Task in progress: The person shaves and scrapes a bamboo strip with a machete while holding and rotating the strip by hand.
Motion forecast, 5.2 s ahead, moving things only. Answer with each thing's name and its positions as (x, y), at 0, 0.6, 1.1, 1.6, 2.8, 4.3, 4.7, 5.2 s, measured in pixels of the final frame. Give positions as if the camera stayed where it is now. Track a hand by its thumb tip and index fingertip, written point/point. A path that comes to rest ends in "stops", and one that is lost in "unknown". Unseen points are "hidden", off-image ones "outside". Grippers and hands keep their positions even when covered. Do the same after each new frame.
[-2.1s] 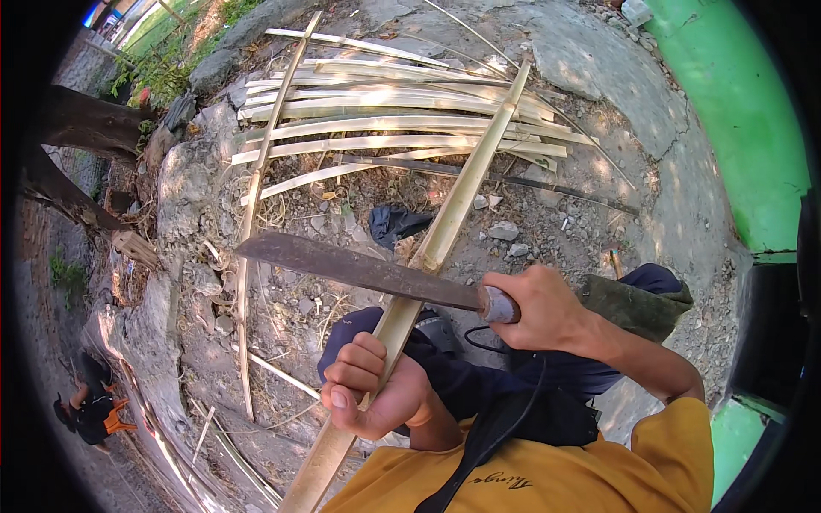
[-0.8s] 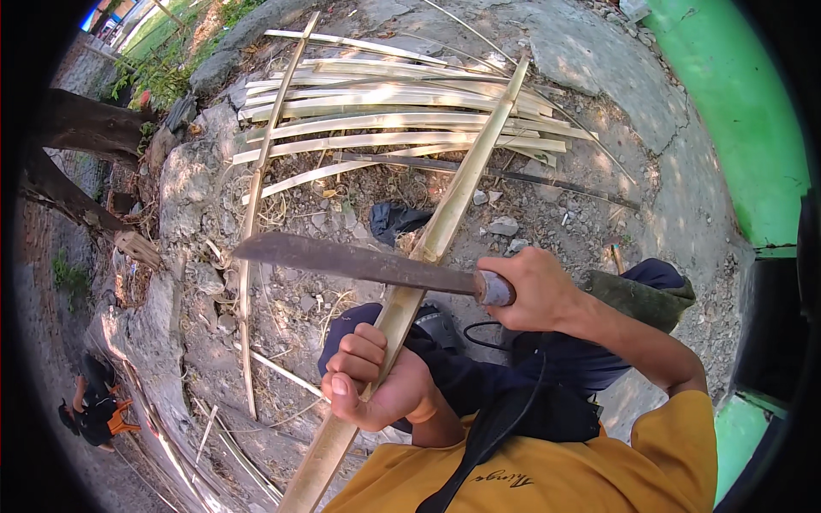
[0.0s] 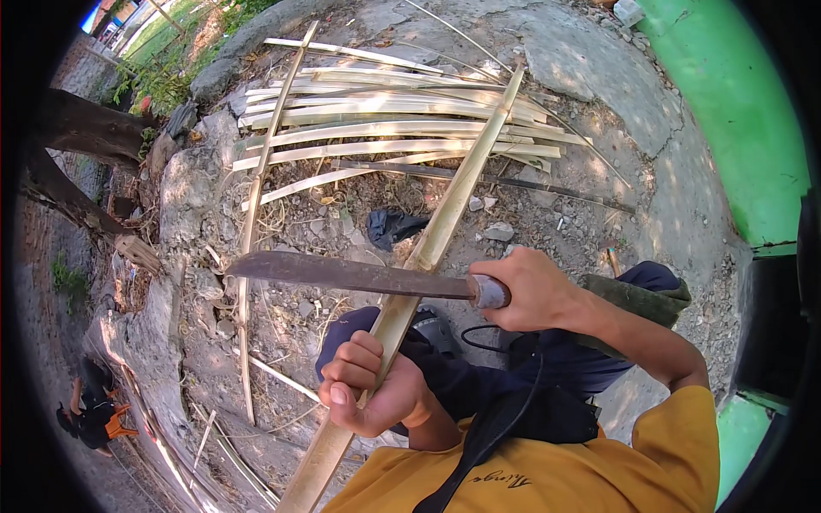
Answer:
machete: (372, 278) (408, 222) (410, 212) (408, 217) (412, 321) (376, 284) (368, 310) (375, 266)
long split bamboo strip: (402, 307) (410, 293) (407, 290) (408, 289) (449, 285) (445, 275) (435, 286) (417, 305)
left hand: (338, 379)/(363, 389) (342, 375)/(368, 386) (335, 383)/(359, 390) (341, 374)/(362, 384) (405, 481)/(384, 432) (421, 431)/(389, 418) (405, 429)/(376, 418) (373, 419)/(369, 411)
right hand: (486, 301)/(479, 284) (495, 275)/(493, 257) (499, 269)/(499, 252) (496, 269)/(492, 257) (540, 326)/(528, 302) (499, 322)/(502, 299) (495, 337)/(496, 314) (486, 325)/(487, 299)

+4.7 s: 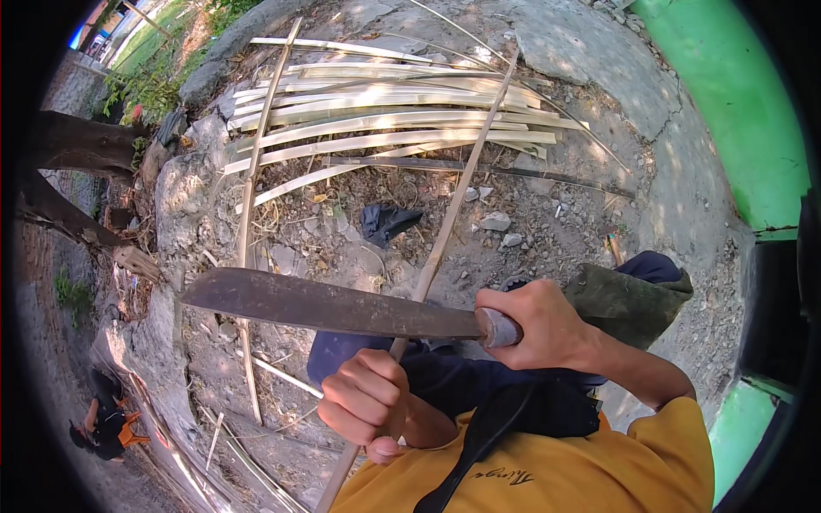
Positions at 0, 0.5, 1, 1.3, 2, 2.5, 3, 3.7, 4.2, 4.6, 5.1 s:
machete: (359, 313) (364, 267) (391, 223) (351, 287) (415, 184) (422, 163) (450, 123) (374, 305) (396, 277) (438, 178) (443, 159)
long split bamboo strip: (422, 289) (405, 309) (415, 293) (416, 278) (412, 287) (407, 288) (398, 300) (433, 283) (459, 305) (478, 278) (449, 275)
left hand: (395, 436)/(370, 423) (363, 427)/(363, 415) (356, 425)/(362, 412) (353, 433)/(359, 417) (355, 421)/(365, 410) (345, 430)/(359, 416) (335, 443)/(354, 426) (326, 417)/(384, 422) (348, 436)/(412, 430) (358, 435)/(421, 427) (335, 418)/(391, 417)
right hand: (489, 335)/(489, 311) (480, 322)/(480, 296) (488, 302)/(490, 273) (479, 319)/(479, 293) (499, 260)/(501, 241) (500, 230)/(507, 218) (511, 182)/(519, 177) (509, 313)/(496, 289) (525, 288)/(521, 266) (531, 247)/(529, 233) (529, 220)/(525, 208)

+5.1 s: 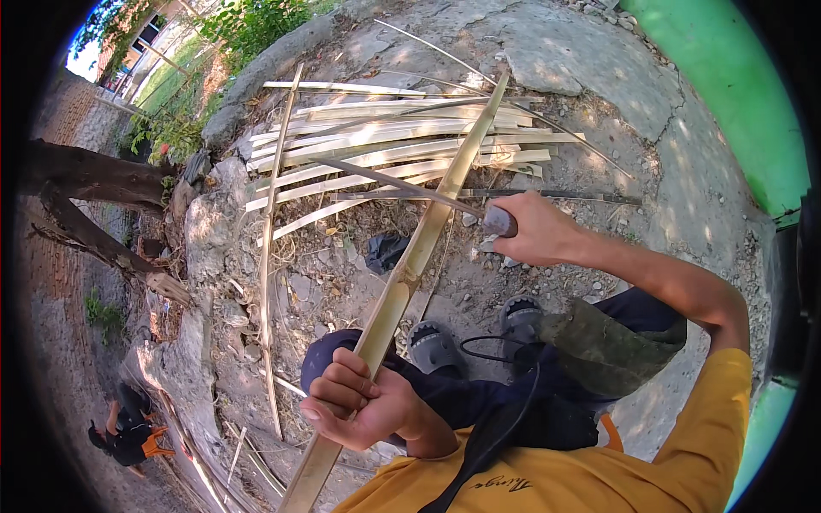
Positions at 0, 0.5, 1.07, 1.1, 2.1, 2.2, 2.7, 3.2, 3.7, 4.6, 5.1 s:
machete: (413, 189) (417, 186) (410, 180) (400, 197) (425, 159) (396, 194) (459, 133) (475, 121) (503, 142) (422, 223) (449, 179)
long split bamboo strip: (399, 292) (397, 299) (396, 298) (395, 298) (384, 299) (384, 298) (381, 307) (378, 282) (376, 301) (442, 283) (432, 282)
left hand: (294, 402)/(348, 412) (305, 401)/(360, 411) (308, 408)/(359, 418) (306, 408)/(357, 419) (286, 395)/(336, 412) (283, 395)/(331, 414) (278, 420)/(327, 428) (305, 403)/(285, 358) (391, 379)/(322, 325) (457, 319)/(440, 345) (432, 314)/(424, 339)
right hand: (499, 237)/(497, 226) (498, 237)/(501, 227) (489, 227)/(492, 215) (486, 238)/(489, 225) (490, 209)/(492, 200) (480, 231)/(480, 219) (511, 169)/(517, 164) (514, 167)/(516, 161) (530, 204)/(534, 210) (509, 265)/(512, 245) (516, 223)/(518, 213)

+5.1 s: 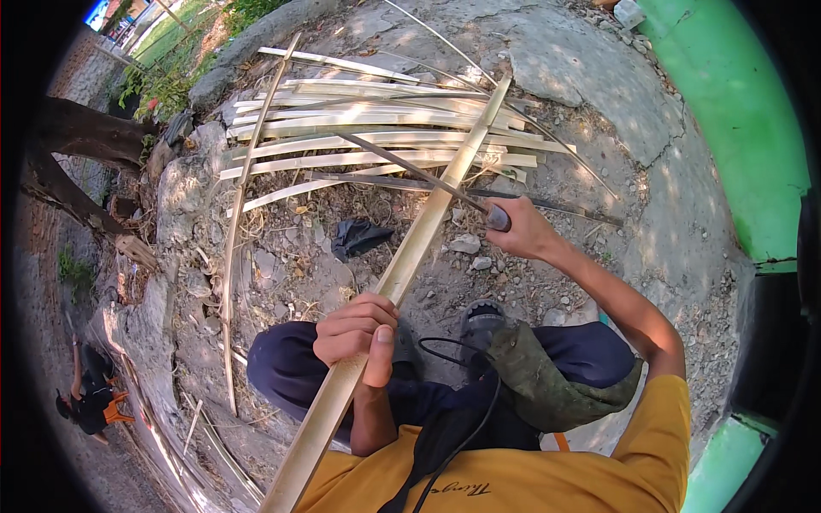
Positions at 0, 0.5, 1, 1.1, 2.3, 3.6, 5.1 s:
machete: (426, 177) (404, 193) (420, 167) (412, 172) (423, 154) (443, 116) outside
long split bamboo strip: (391, 287) (387, 280) (388, 278) (380, 276) (379, 275) (343, 268) outside
left hand: (387, 321)/(377, 344) (375, 319)/(366, 344) (368, 322)/(361, 344) (360, 319)/(355, 341) (335, 333)/(336, 351) (262, 339)/(273, 349) unknown
right hand: (490, 232)/(493, 221) (478, 241)/(482, 227) (480, 220)/(484, 209) (473, 220)/(478, 208) (479, 206)/(484, 197) (483, 168)/(489, 163) (323, 35)/(377, 10)

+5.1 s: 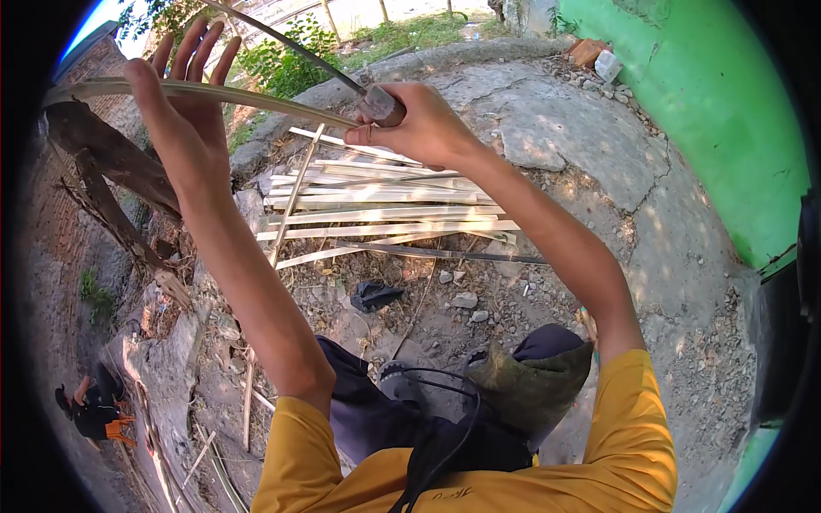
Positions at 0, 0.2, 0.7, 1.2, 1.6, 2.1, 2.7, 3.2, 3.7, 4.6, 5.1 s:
machete: (314, 59) (286, 46) (493, 173) (425, 236) (420, 239) (398, 233) (403, 230) (401, 243) (422, 239) (417, 235) (414, 240)
long split bamboo strip: (263, 101) (272, 91) (354, 190) (391, 184) (396, 200) (373, 209) (382, 227) (377, 238) (387, 236) stops
right hand: (344, 140)/(375, 121) (316, 129)/(360, 121) (502, 247)/(498, 253) (485, 325)/(484, 317) (466, 320)/(480, 321) (443, 300)/(469, 315) (439, 295)/(462, 313) (433, 313)/(450, 307) (434, 308)/(453, 304) (432, 308)/(451, 298) (440, 314)/(453, 294)

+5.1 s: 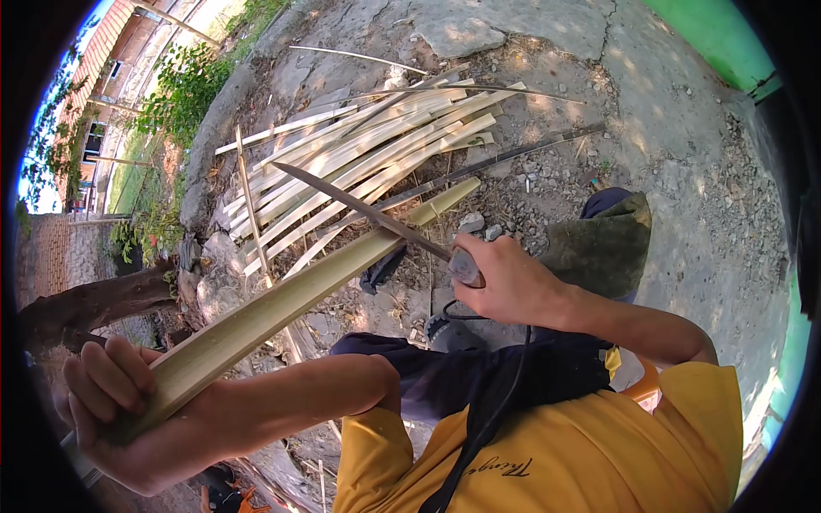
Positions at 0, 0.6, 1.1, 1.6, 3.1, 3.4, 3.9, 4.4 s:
machete: (382, 219) (299, 267) (327, 246) (382, 220) (354, 236) (364, 227) (399, 202) (391, 220)
long split bamboo strip: (340, 267) (334, 261) (319, 278) (334, 275) (336, 275) (333, 276) (344, 266) (353, 288)
left hand: (71, 385)/(97, 399) (82, 390)/(87, 366) (79, 385)/(102, 409) (85, 382)/(106, 412) (87, 396)/(115, 422) (90, 393)/(116, 419) (101, 411)/(122, 436) (145, 463)/(155, 473)
right hand: (453, 286)/(456, 255) (418, 312)/(415, 274) (440, 304)/(431, 265) (452, 289)/(444, 251) (452, 291)/(443, 258) (450, 283)/(442, 251) (470, 258)/(469, 240) (465, 277)/(461, 251)

